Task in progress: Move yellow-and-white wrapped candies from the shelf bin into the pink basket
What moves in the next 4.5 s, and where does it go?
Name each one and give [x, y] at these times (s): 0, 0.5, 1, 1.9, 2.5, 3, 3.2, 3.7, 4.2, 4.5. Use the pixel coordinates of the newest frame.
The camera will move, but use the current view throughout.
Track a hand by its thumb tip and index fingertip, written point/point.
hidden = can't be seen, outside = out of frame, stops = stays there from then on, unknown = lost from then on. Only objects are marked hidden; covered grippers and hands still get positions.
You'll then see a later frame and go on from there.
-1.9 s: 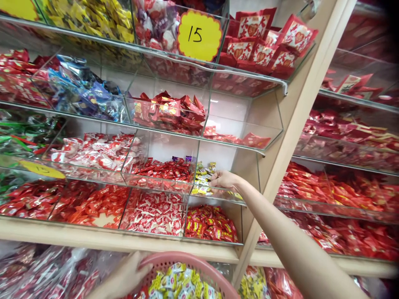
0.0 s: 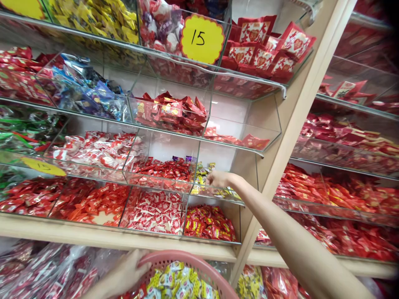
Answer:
right hand: [208, 192]/[208, 192] [202, 196]/[200, 192] [201, 197]/[199, 194] [200, 191]/[204, 193] [202, 189]/[209, 192] [227, 162]/[228, 165] [228, 164]/[227, 167] [223, 168]/[223, 167] [219, 191]/[222, 189] [212, 184]/[217, 182]

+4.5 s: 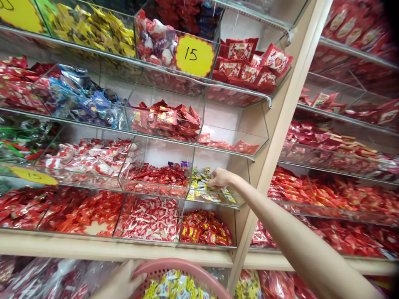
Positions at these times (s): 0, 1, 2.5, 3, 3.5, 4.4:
right hand: [207, 189]/[212, 187] [205, 195]/[201, 189] [202, 201]/[207, 193] [205, 195]/[208, 191] [206, 198]/[207, 195] unknown

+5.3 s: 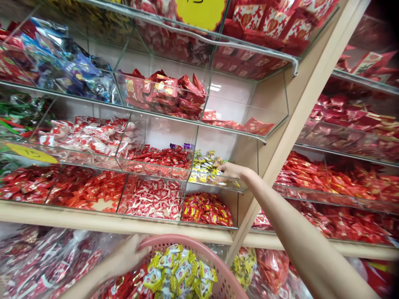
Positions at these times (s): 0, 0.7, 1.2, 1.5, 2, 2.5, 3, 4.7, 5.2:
pink plastic basket: [175, 272] outside outside outside outside outside outside [168, 280] [171, 275]
handful of yellow-and-white candies: [221, 174] [223, 170] [228, 201] outside [178, 282] [182, 262] hidden hidden hidden
right hand: [214, 184]/[221, 179] [212, 177]/[221, 177] [227, 194]/[228, 189] outside [177, 294]/[182, 287] [178, 266]/[187, 261] [197, 258]/[198, 253] [187, 181]/[198, 180] [198, 177]/[205, 174]

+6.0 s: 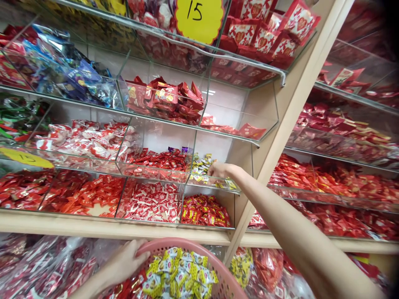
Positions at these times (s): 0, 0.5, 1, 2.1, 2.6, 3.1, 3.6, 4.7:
pink plastic basket: [175, 273] [175, 273] [174, 273] outside outside outside outside [174, 282]
handful of yellow-and-white candies: hidden [216, 171] [225, 176] [234, 170] [206, 256] [201, 256] [199, 249] hidden
right hand: [210, 187]/[211, 183] [214, 189]/[215, 183] [230, 188]/[228, 184] [231, 179]/[239, 182] [209, 269]/[214, 264] [204, 270]/[206, 259] [202, 260]/[204, 253] [220, 175]/[221, 170]

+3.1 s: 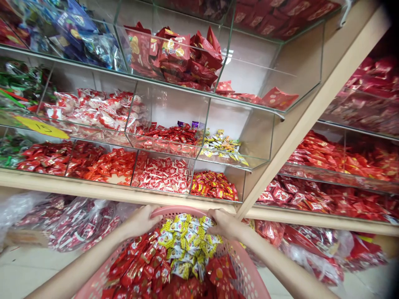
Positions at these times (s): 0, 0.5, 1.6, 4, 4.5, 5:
pink plastic basket: [176, 260] [176, 256] [184, 239] hidden [185, 229] [185, 227]
right hand: [210, 233]/[212, 225] [209, 225]/[211, 220] [231, 151]/[232, 146] [216, 136]/[210, 137] [208, 129]/[208, 129] [217, 131]/[209, 127]

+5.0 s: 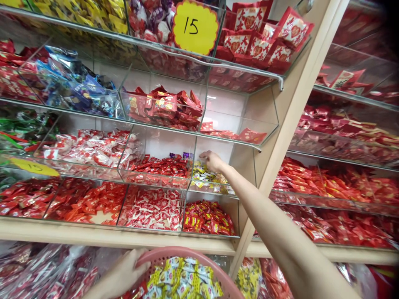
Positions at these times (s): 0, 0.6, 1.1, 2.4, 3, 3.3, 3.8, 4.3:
pink plastic basket: [178, 277] [177, 276] [177, 278] [178, 282] [177, 281] [177, 282] outside outside
handful of yellow-and-white candies: hidden hidden hidden [198, 173] [199, 173] [197, 173] [202, 172] [229, 188]
left hand: [150, 262]/[154, 258] [149, 263]/[151, 262] [149, 263]/[153, 254] [149, 264]/[152, 250] [148, 263]/[152, 251] [150, 263]/[153, 253] [150, 264]/[156, 255] [152, 265]/[155, 258]
right hand: [208, 162]/[201, 158] [211, 159]/[207, 158] [205, 170]/[200, 170] [196, 170]/[204, 175] [195, 169]/[202, 174] [195, 176]/[200, 176] [198, 173]/[206, 175] [219, 188]/[222, 193]

